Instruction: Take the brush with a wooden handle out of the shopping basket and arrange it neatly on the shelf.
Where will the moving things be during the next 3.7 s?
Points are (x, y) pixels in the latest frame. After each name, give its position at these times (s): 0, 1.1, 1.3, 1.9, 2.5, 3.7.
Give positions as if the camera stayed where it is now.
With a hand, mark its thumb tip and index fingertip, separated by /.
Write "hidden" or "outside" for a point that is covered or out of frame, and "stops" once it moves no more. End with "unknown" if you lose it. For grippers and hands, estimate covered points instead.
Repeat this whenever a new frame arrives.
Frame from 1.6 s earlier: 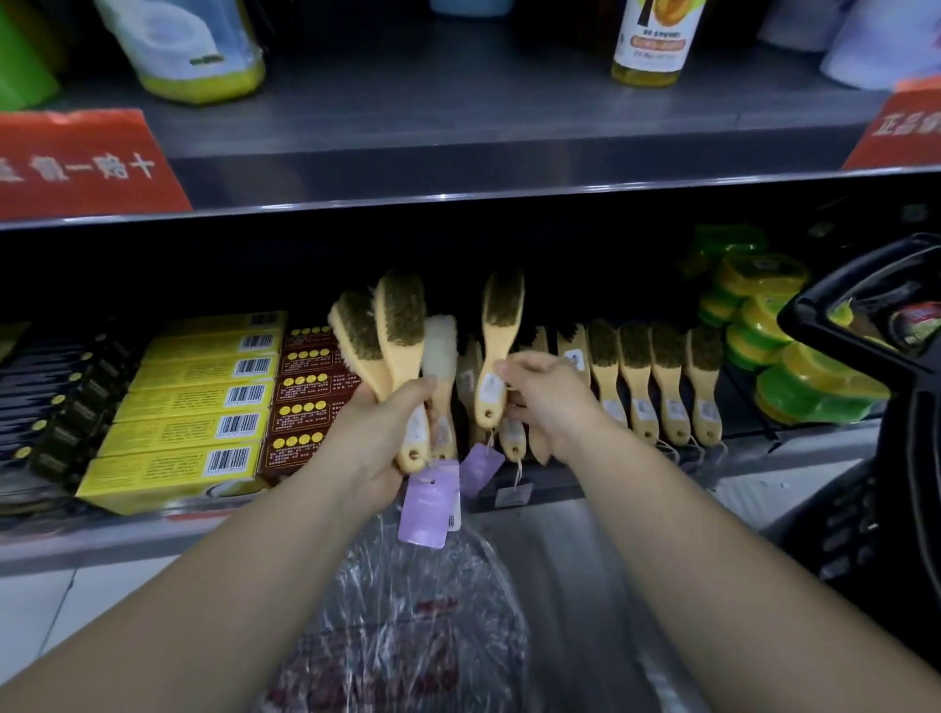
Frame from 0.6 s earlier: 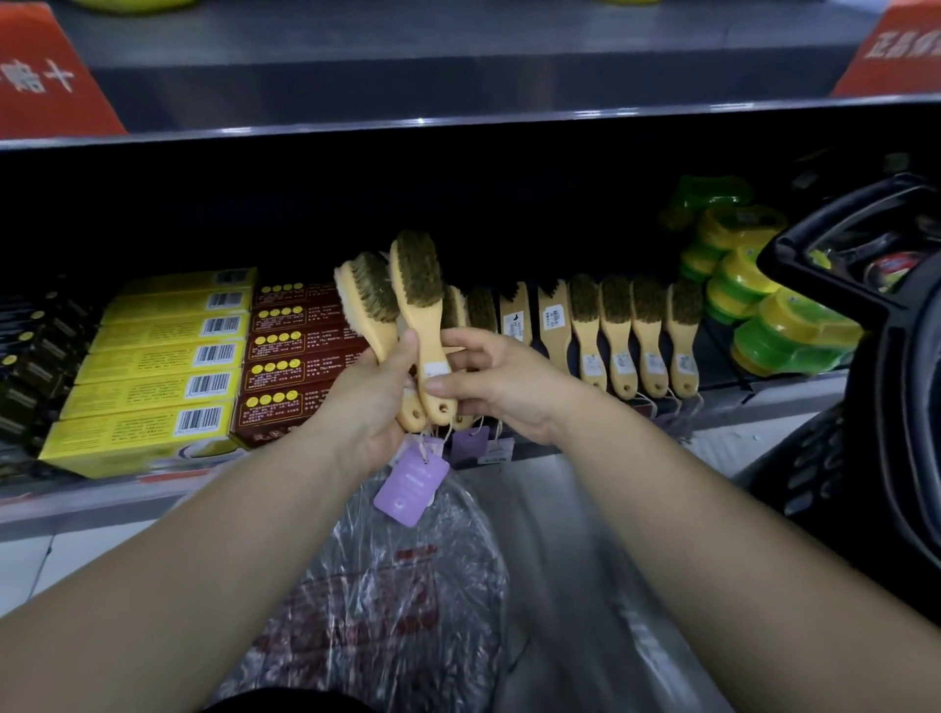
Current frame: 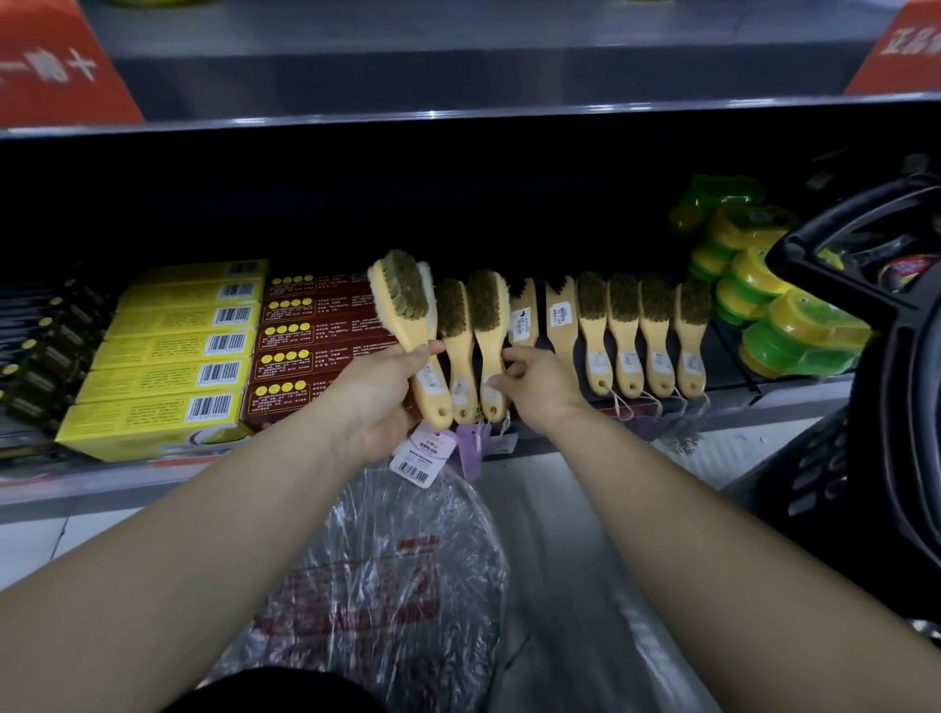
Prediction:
wooden-handled shoe brush: (413, 338) (534, 330) (524, 334) (524, 333) (524, 333) hidden
left hand: (427, 353)/(453, 350) (500, 411)/(510, 359) (488, 419)/(500, 365) (491, 410)/(503, 357) outside outside
right hand: (487, 374)/(498, 351) (531, 352)/(534, 355) (523, 366)/(531, 371) (520, 357)/(545, 338) outside outside

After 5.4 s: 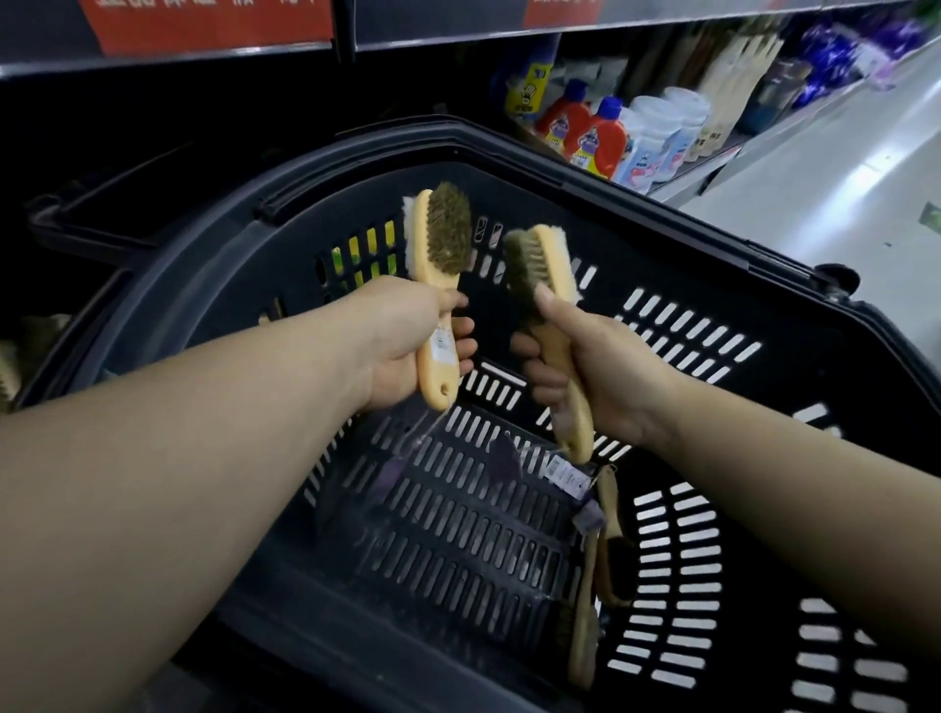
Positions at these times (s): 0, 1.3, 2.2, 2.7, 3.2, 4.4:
wooden-handled shoe brush: (438, 294) (445, 300) (430, 277) (439, 303) (463, 315) outside
wooden-handled shoe brush: (556, 338) (476, 324) (469, 291) (475, 316) (496, 334) outside
wooden-handled shoe brush: (584, 610) (527, 488) (550, 296) (516, 336) (538, 359) hidden
left hand: (456, 297)/(475, 304) (479, 310)/(487, 344) (508, 295)/(496, 314) (516, 384)/(497, 367) (527, 397)/(511, 377) outside
right hand: (533, 288)/(504, 314) (538, 514)/(530, 508) (547, 286)/(509, 311) (522, 386)/(496, 381) (610, 527)/(586, 506) outside

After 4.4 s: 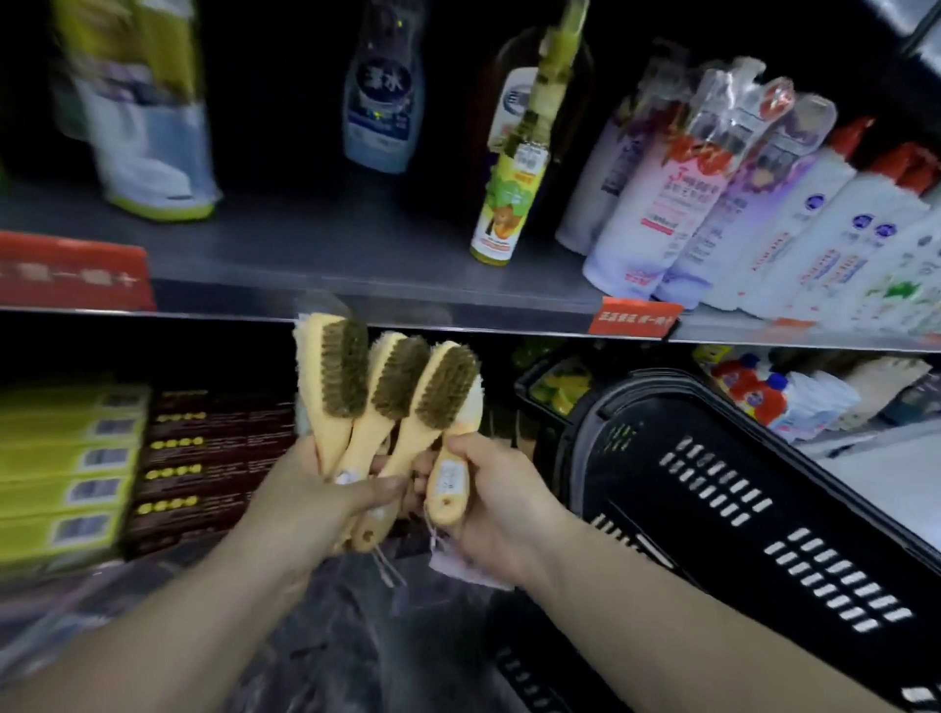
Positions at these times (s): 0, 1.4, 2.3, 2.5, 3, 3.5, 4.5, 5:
wooden-handled shoe brush: (332, 419) (347, 411) (394, 422) (403, 426) (399, 422) (432, 437) (529, 434) (508, 441)
wooden-handled shoe brush: (376, 419) (378, 416) (421, 433) (429, 437) (437, 431) (488, 440) stops
wooden-handled shoe brush: (416, 438) (404, 416) (460, 442) stops
wooden-handled shoe brush: (457, 448) (428, 448) stops
left hand: (404, 486)/(390, 444) (406, 432)/(383, 432) (418, 439)/(420, 444) (430, 446)/(431, 444) (427, 438)/(428, 436) (435, 464)/(451, 451) (446, 461)/(443, 443) (436, 476)/(427, 454)
right hand: (443, 437)/(422, 452) (439, 464)/(435, 460) (471, 452)/(474, 440) (463, 463)/(469, 439) (435, 457)/(430, 447) (490, 463)/(491, 457) (521, 467)/(524, 460) (511, 472)/(516, 470)

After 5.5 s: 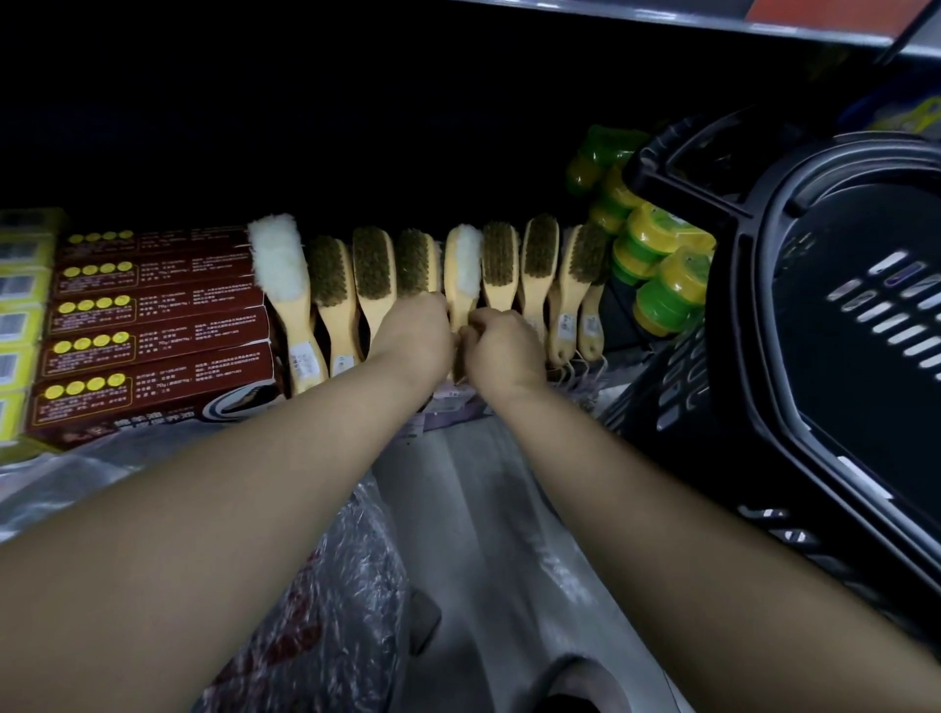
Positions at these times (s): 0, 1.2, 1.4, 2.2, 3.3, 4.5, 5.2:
left hand: (445, 327)/(442, 326) (217, 315)/(218, 286) (218, 408)/(202, 277) (173, 381)/(154, 265) outside outside unknown
right hand: (468, 321)/(467, 322) (242, 355)/(253, 316) (230, 358)/(236, 305) (173, 294)/(167, 272) outside/(21, 230) outside outside

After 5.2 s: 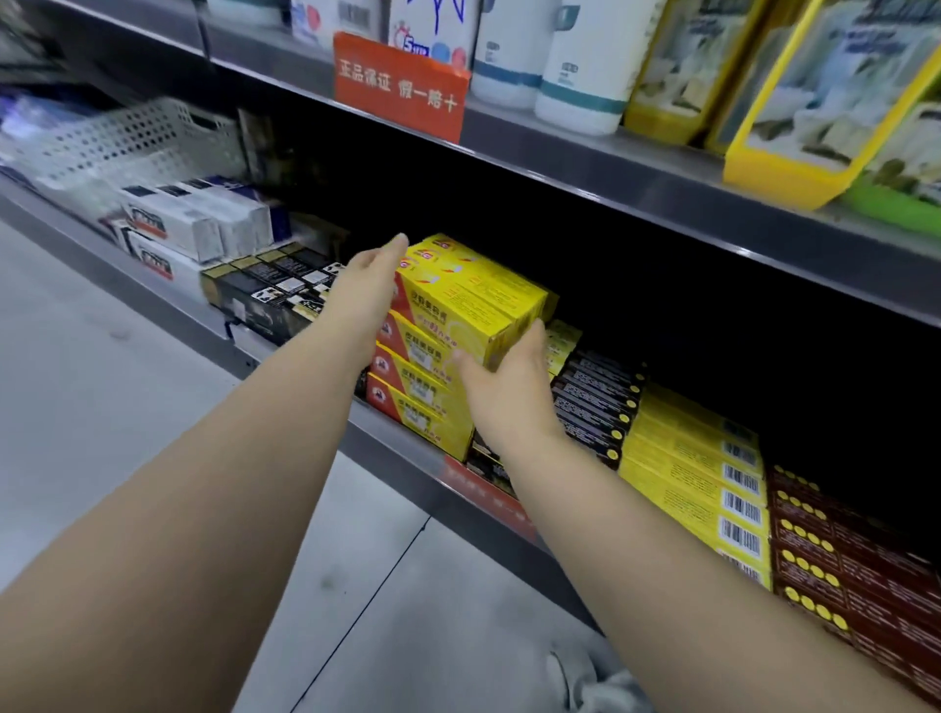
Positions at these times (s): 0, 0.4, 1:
right hand: (453, 341)/(538, 306) (465, 343)/(553, 295) (486, 345)/(541, 301)

